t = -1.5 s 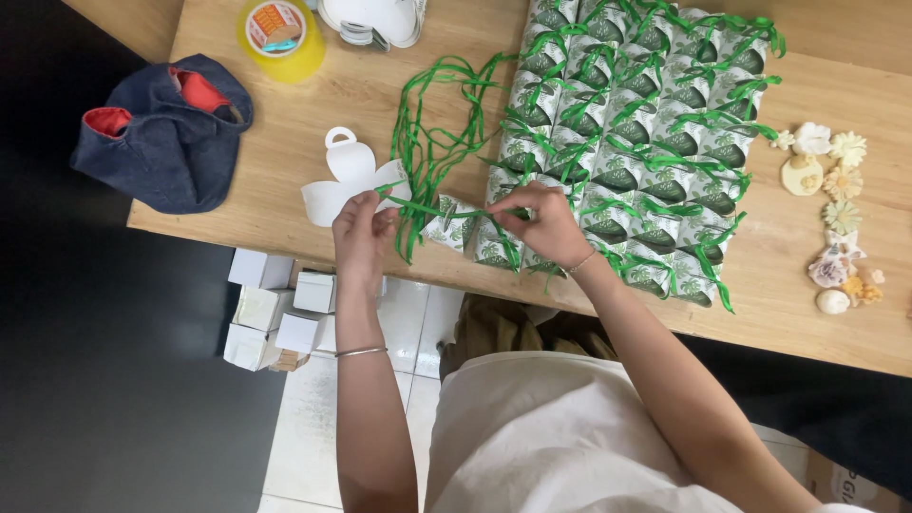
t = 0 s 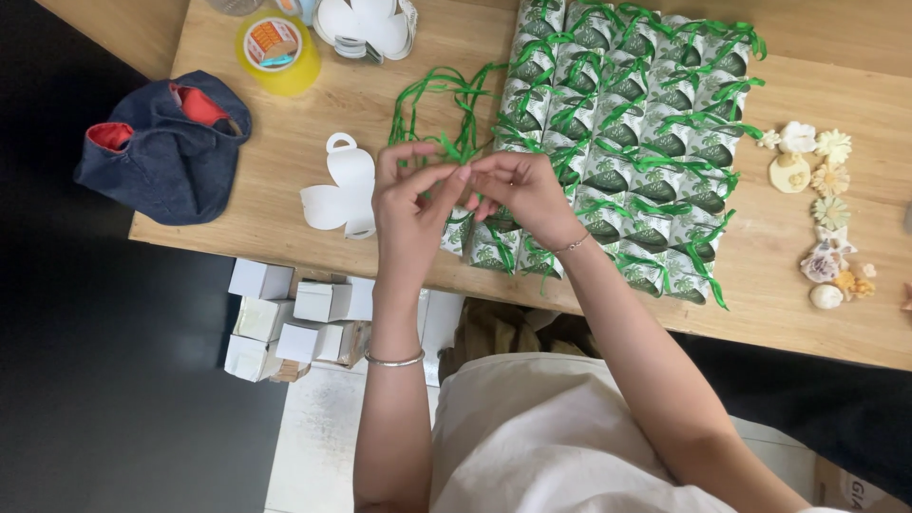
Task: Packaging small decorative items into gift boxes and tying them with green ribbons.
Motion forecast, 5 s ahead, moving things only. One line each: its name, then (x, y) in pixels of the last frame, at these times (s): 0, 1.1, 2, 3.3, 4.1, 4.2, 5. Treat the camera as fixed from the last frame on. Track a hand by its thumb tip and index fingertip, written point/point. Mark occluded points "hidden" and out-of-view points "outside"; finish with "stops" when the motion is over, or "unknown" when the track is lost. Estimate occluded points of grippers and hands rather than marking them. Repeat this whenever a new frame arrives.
green and white patterned gift box: (456, 231) (456, 231) (456, 231) (434, 238) (432, 239) (436, 244) (433, 232)
green ribbon: (453, 154) (457, 206) (433, 204) (441, 224) (434, 242) stops
left hand: (464, 173)/(460, 164) (467, 215)/(463, 189) (376, 210)/(369, 213) (300, 272)/(293, 277) (429, 248)/(426, 239) (452, 258)/(431, 231) (443, 244)/(416, 237)
right hand: (472, 177)/(462, 180) (473, 210)/(464, 205) (523, 185)/(526, 192) (570, 168)/(582, 172) (446, 234)/(447, 235) stops

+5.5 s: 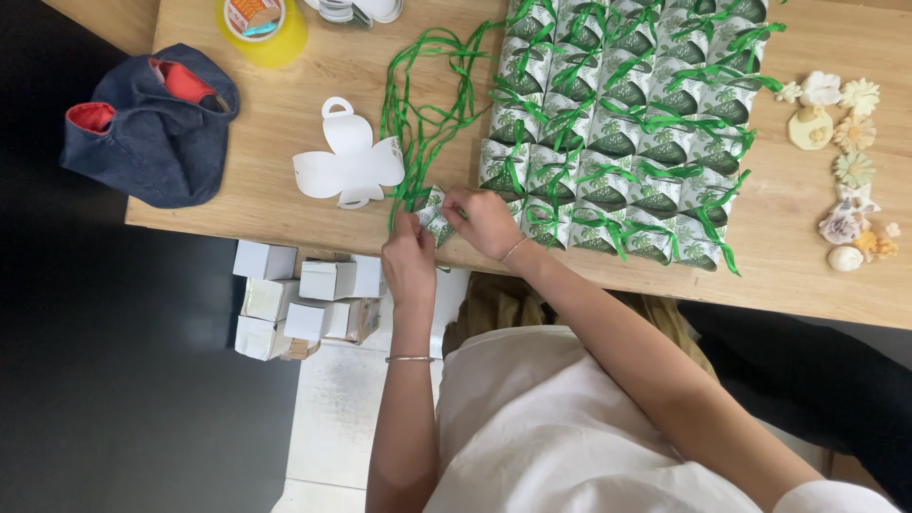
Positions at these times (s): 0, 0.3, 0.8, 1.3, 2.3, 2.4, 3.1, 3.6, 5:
green and white patterned gift box: (433, 215) (431, 217) (449, 229) (449, 229) (449, 229) (449, 229) (449, 229) (449, 229) (446, 216)
left hand: (424, 231)/(418, 223) (414, 230)/(414, 224) (403, 218)/(412, 218) (437, 206)/(433, 197) (443, 215)/(436, 212) (442, 213)/(432, 215) (441, 215)/(437, 213) (437, 211)/(443, 218) (403, 214)/(391, 205)
right hand: (446, 212)/(449, 208) (446, 211)/(453, 204) (454, 202)/(481, 218) (462, 185)/(459, 189) (447, 208)/(441, 208) (447, 207)/(441, 207) (458, 216)/(455, 185) (453, 227)/(452, 213) (488, 216)/(489, 199)

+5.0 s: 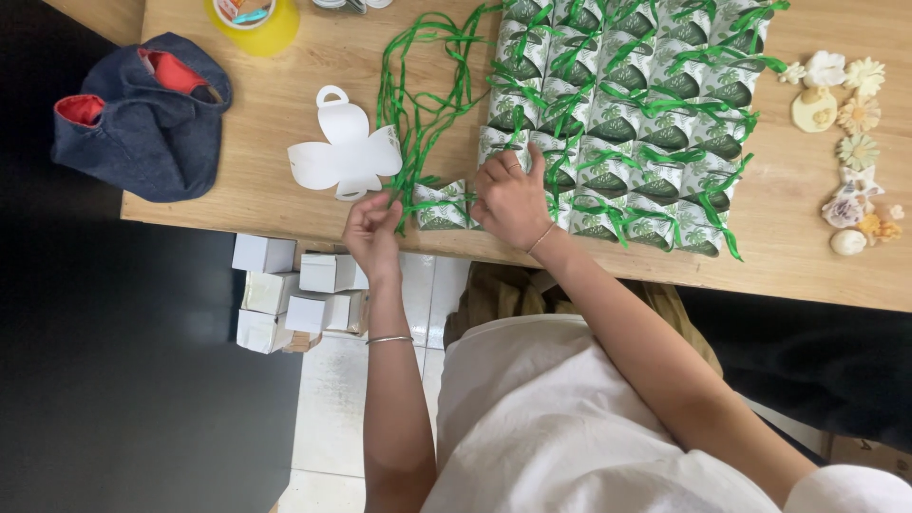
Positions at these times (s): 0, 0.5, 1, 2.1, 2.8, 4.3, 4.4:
green and white patterned gift box: (440, 205) (440, 203) (455, 173) outside outside stops
green ribbon: (435, 204) (437, 201) (456, 158) outside outside stops
white petal-shaped flat box blank: (345, 150) (345, 150) (345, 150) (345, 150) (345, 150) (413, 163) (414, 156)
left hand: (397, 204)/(385, 196) (392, 193)/(372, 181) (434, 110)/(417, 83) (455, 120)/(447, 101) (455, 128)/(445, 100) (420, 223)/(425, 171) (426, 211)/(422, 152)
right hand: (483, 204)/(484, 187) (465, 211)/(470, 183) (475, 168)/(475, 155) outside (568, 10)/outside (855, 43)/(880, 13) outside

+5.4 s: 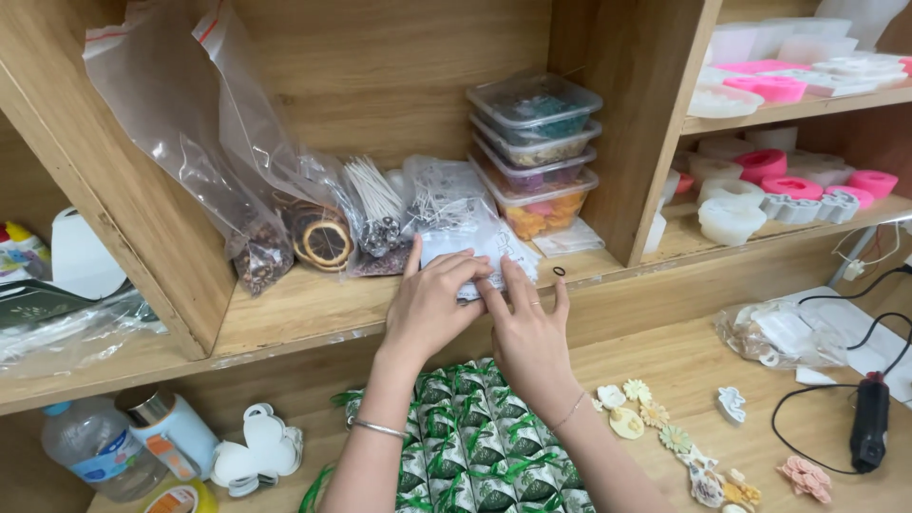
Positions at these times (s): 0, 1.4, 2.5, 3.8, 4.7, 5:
small printed plastic bag: (477, 256) (582, 308) outside (500, 497) outside (573, 502)
left hand: (484, 298)/(487, 270) (494, 345)/(428, 255) outside outside outside/(582, 467) outside/(566, 470)
right hand: (506, 321)/(486, 277) (607, 352)/(624, 350) outside (518, 510)/(536, 499) outside (599, 485)/(587, 483)

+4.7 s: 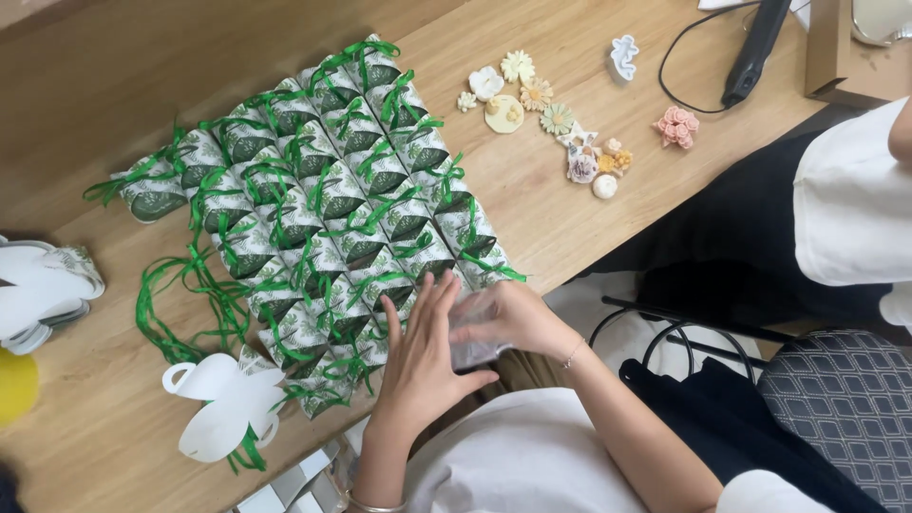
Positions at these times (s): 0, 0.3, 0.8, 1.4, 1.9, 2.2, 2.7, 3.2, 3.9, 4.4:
small printed plastic bag: (475, 335) (439, 319) (384, 337) (380, 330) (381, 344) (361, 366) (358, 373) (360, 374) (340, 369) (350, 366)
small cream flower ornament: (467, 101) (467, 101) (468, 96) (490, 133) (424, 201) (418, 225) (436, 241) (437, 241) (394, 271) (376, 308)
left hand: (496, 376)/(448, 277) (462, 349)/(430, 278) (412, 351)/(364, 302) (406, 346)/(357, 291) (406, 363)/(356, 308) (391, 379)/(334, 332) (390, 385)/(331, 340) (389, 385)/(331, 340) (379, 377)/(301, 333) (385, 380)/(293, 332)
right hand: (457, 340)/(453, 317) (469, 279)/(457, 276) (468, 102)/(459, 70) (471, 132)/(490, 123) (428, 229)/(419, 189) (435, 241)/(408, 211) (445, 250)/(418, 239) (459, 233)/(402, 241) (401, 297)/(375, 255) (386, 324)/(365, 306)

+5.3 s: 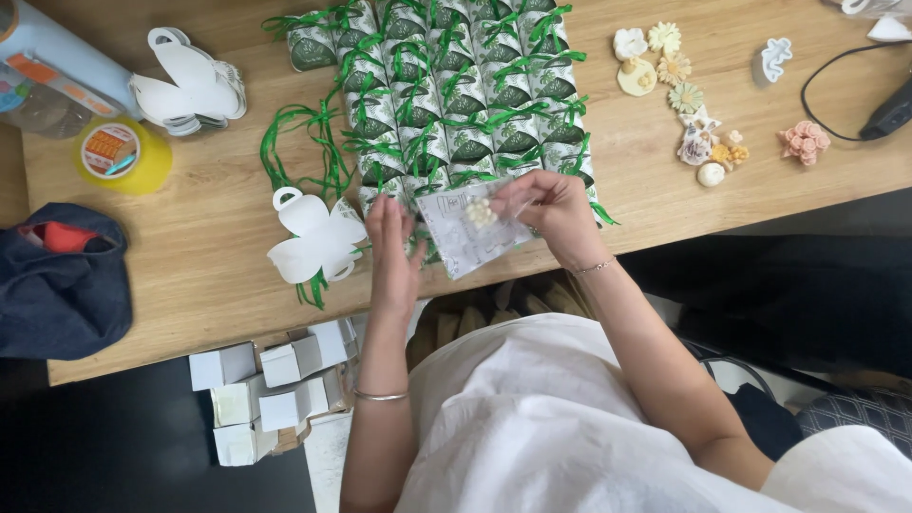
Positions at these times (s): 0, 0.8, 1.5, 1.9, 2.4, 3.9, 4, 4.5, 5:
small printed plastic bag: (475, 225) (460, 207) (479, 198) (480, 216) (479, 215) (466, 237) (462, 239) (415, 274) (358, 288)
small cream flower ornament: (480, 212) (450, 232) (487, 221) (491, 234) (485, 223) (480, 244) (476, 244) (423, 270) (363, 282)
left hand: (392, 210)/(363, 190) (442, 217)/(442, 201) (410, 221)/(422, 191) (451, 217)/(441, 221) (450, 218)/(442, 220) (455, 252)/(442, 228) (449, 254)/(432, 232) (387, 278)/(373, 280) (342, 301)/(331, 294)
right hand: (505, 214)/(500, 200) (523, 202)/(518, 158) (529, 186)/(548, 130) (527, 198)/(529, 160) (523, 194)/(521, 192) (495, 230)/(485, 210) (490, 231)/(481, 215) (445, 246)/(445, 247) (373, 282)/(367, 248)

